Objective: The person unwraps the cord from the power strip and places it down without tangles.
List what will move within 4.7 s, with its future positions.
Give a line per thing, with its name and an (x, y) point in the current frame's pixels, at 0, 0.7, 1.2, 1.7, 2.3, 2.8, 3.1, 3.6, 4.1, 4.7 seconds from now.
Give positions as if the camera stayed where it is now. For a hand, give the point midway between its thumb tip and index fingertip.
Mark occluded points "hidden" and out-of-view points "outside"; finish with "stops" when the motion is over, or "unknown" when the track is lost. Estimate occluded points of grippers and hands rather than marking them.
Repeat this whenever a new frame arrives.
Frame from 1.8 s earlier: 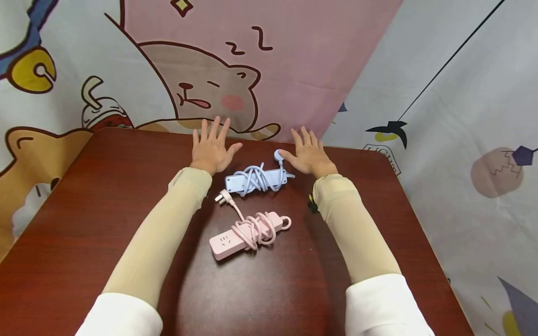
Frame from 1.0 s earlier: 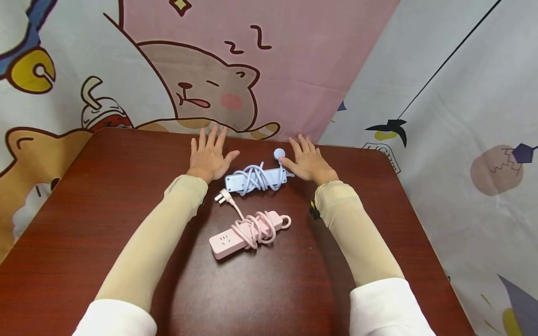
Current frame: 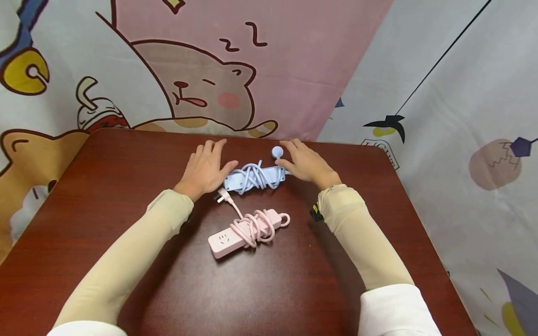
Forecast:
light blue power strip with cord: (255, 178) (255, 178) (255, 178) (255, 178) (254, 177) (254, 169) (255, 159) (257, 145) (258, 139) (258, 133)
left hand: (236, 150) (243, 175) (243, 182) (239, 183) (237, 181) (237, 171) (236, 160) (238, 146) (240, 141) (240, 130)
right hand: (284, 151) (280, 168) (281, 172) (280, 178) (278, 175) (278, 168) (280, 158) (283, 148) (284, 139) (285, 136)

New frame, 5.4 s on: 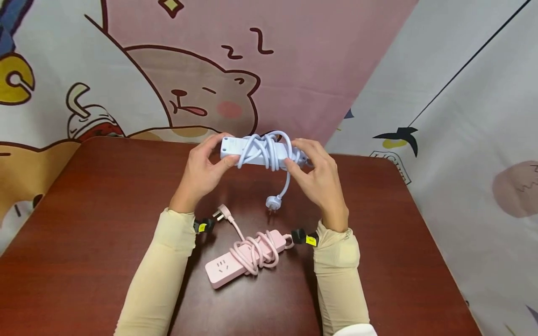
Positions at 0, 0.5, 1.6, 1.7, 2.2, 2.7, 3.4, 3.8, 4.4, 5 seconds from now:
light blue power strip with cord: (259, 151) (258, 151) (259, 156) (259, 156) (259, 158) (256, 163) (253, 159) (249, 155) (242, 148) (240, 143)
left hand: (241, 147) (240, 146) (238, 149) (239, 149) (238, 150) (235, 153) (229, 149) (225, 147) (218, 142) (216, 139)
right hand: (294, 152) (293, 153) (305, 148) (307, 146) (310, 146) (312, 149) (311, 151) (308, 155) (302, 167) (298, 171)

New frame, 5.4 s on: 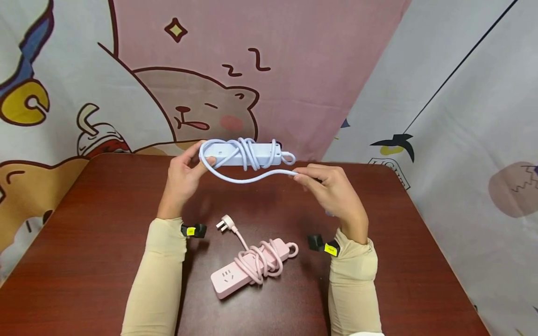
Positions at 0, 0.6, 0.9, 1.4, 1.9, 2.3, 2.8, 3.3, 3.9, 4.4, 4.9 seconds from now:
light blue power strip with cord: (241, 154) (244, 158) (246, 161) stops
right hand: (300, 177) (311, 164) (319, 155) (330, 146) (326, 149) (320, 153) (315, 159) (300, 153) (263, 156) (261, 155) (265, 150)

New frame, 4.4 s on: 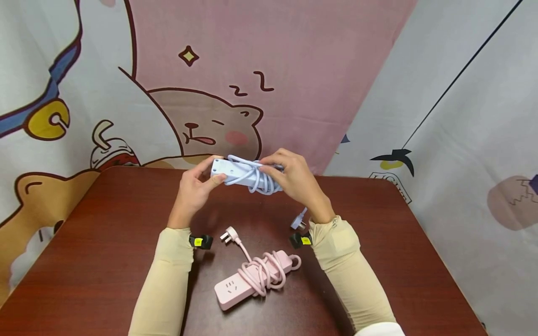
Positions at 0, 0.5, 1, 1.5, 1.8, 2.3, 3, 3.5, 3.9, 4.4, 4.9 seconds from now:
light blue power strip with cord: (248, 175) (248, 175) (247, 176) (252, 176) (252, 177) (250, 178) (244, 173) (242, 168) stops
right hand: (265, 167) (269, 162) (267, 161) (267, 159) (268, 156) (283, 151) (303, 153) (307, 165) (306, 175) (307, 182) (308, 184)

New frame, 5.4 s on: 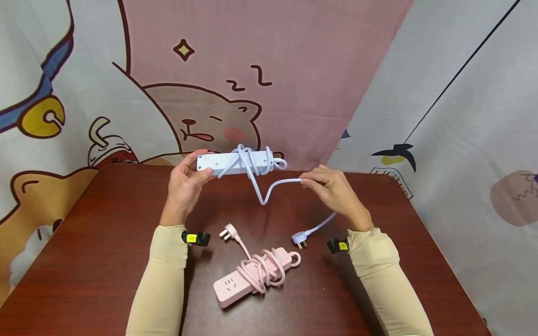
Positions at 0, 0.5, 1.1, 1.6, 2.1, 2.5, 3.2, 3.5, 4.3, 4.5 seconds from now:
right hand: (307, 182) (309, 173) (323, 148) (328, 128) (329, 137) (328, 139) (330, 146) (333, 155) (332, 181) (333, 184)

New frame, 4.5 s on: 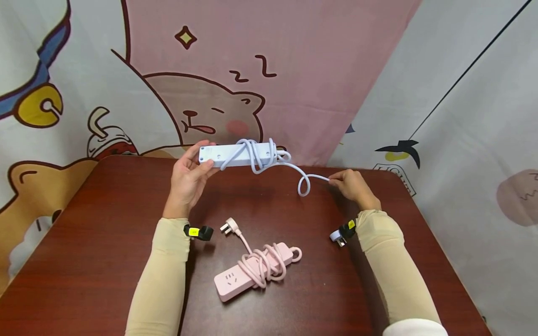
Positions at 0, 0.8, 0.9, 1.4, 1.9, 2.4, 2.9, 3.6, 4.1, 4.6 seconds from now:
right hand: (336, 180) (318, 166) (313, 164) (294, 170) (292, 170) (293, 170) (296, 174) (299, 171) (301, 169) (303, 165)

